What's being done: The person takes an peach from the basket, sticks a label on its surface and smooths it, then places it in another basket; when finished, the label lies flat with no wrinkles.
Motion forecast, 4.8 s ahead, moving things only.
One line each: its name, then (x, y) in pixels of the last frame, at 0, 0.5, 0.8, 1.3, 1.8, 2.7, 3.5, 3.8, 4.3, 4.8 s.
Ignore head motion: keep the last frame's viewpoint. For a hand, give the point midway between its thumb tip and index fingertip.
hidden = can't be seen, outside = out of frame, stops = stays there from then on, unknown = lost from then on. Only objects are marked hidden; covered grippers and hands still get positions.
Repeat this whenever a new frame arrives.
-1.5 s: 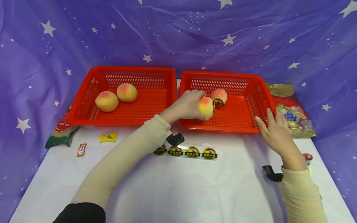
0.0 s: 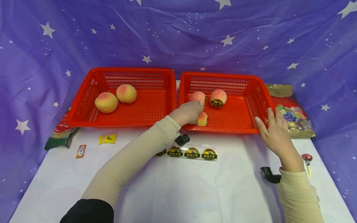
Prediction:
yellow-pink peach: (127, 94) (127, 94) (127, 94) (127, 94) (127, 94) (127, 94) (125, 94) (125, 94) (127, 90) (161, 129)
left hand: (202, 117) (182, 120) (132, 133) (127, 130) (128, 129) (129, 128) stops

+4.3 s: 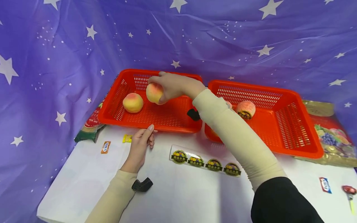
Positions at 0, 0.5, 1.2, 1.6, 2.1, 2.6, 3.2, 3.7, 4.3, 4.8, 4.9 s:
yellow-pink peach: (156, 93) (190, 138) (204, 188) stops
strip of fruit labels: (205, 162) (205, 162) (205, 162) (205, 162) (205, 162) (205, 162) (205, 160) (209, 158) (211, 159) (213, 161) (213, 162)
round black-and-gold label sticker: (179, 157) (179, 157) (179, 157) (179, 157) (179, 157) (179, 157) (179, 157) (186, 154) (191, 155) stops
left hand: (154, 131) (155, 132) (155, 132) (156, 132) (155, 132) (163, 150) (171, 162) (178, 159) (186, 161) stops
right hand: (154, 93) (189, 142) (205, 194) (204, 196) (202, 195) (202, 189) (210, 175) (206, 168) (196, 164) stops

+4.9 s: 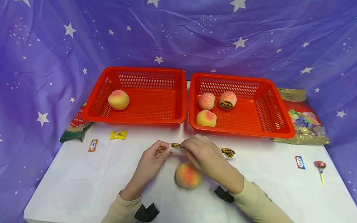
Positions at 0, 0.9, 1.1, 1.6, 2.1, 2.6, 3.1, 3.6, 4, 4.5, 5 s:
yellow-pink peach: (189, 175) (189, 175) (189, 175) (189, 175) (189, 175) (189, 175) (188, 175) (185, 163) (184, 162) stops
round black-and-gold label sticker: (177, 146) (186, 140) (189, 139) (189, 140) (192, 138) (192, 139) (193, 138) (195, 136) (188, 150) (185, 155) (186, 155)
left hand: (171, 152) (165, 149) (164, 150) (163, 151) (182, 167) (194, 182) (193, 178) (181, 157) (179, 155) stops
right hand: (182, 151) (193, 141) (195, 141) (197, 141) (199, 140) (199, 141) (200, 140) (203, 139) (197, 153) (191, 162) (190, 164)

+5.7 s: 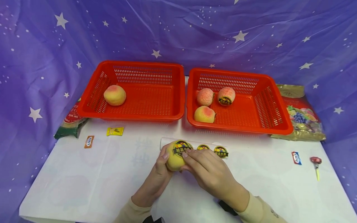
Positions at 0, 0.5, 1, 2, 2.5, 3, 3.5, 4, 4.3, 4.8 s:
yellow-pink peach: (179, 155) (179, 156) (180, 155) (182, 156) (182, 156) (181, 157) (185, 155) (189, 158) (190, 158) (193, 153)
round black-and-gold label sticker: (181, 149) (182, 149) (182, 150) (185, 156) (183, 156) (181, 157) (185, 157) (189, 161) (191, 160) (193, 154)
left hand: (174, 149) (175, 149) (175, 148) (184, 150) (181, 150) (180, 151) (182, 150) (183, 155) (184, 154) (190, 147)
right hand: (182, 163) (182, 166) (189, 163) (189, 151) (190, 150) (192, 149) (194, 157) (194, 162) (196, 162) (261, 126)

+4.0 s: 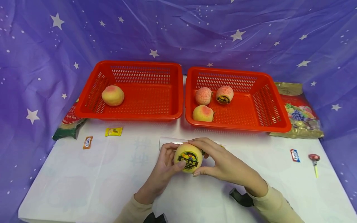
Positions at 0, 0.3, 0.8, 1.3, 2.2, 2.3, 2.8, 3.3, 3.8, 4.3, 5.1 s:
yellow-pink peach: (188, 158) (189, 157) (192, 152) (208, 121) (237, 113) (237, 114) (234, 116) (229, 116) (230, 116) (227, 118) (227, 118)
round black-and-gold label sticker: (188, 160) (189, 159) (192, 154) (214, 122) (243, 117) (242, 120) hidden hidden hidden hidden hidden
left hand: (182, 154) (183, 153) (188, 147) (210, 115) (243, 111) (243, 113) (236, 113) (230, 113) (231, 114) (235, 109) (125, 123)
right hand: (192, 161) (194, 161) (259, 125) (290, 120) (290, 120) (290, 120) (289, 120) (290, 121) (290, 120) (291, 121) (289, 123)

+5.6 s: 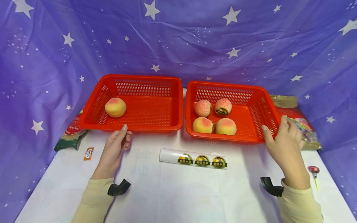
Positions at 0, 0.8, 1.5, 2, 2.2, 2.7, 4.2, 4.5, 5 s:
yellow-pink peach: (115, 107) (115, 107) (115, 107) (114, 107) (114, 108) (122, 103) (201, 178) stops
right hand: (278, 121) (139, 104) (110, 103) (110, 105) (110, 106) (119, 103) (201, 181) stops

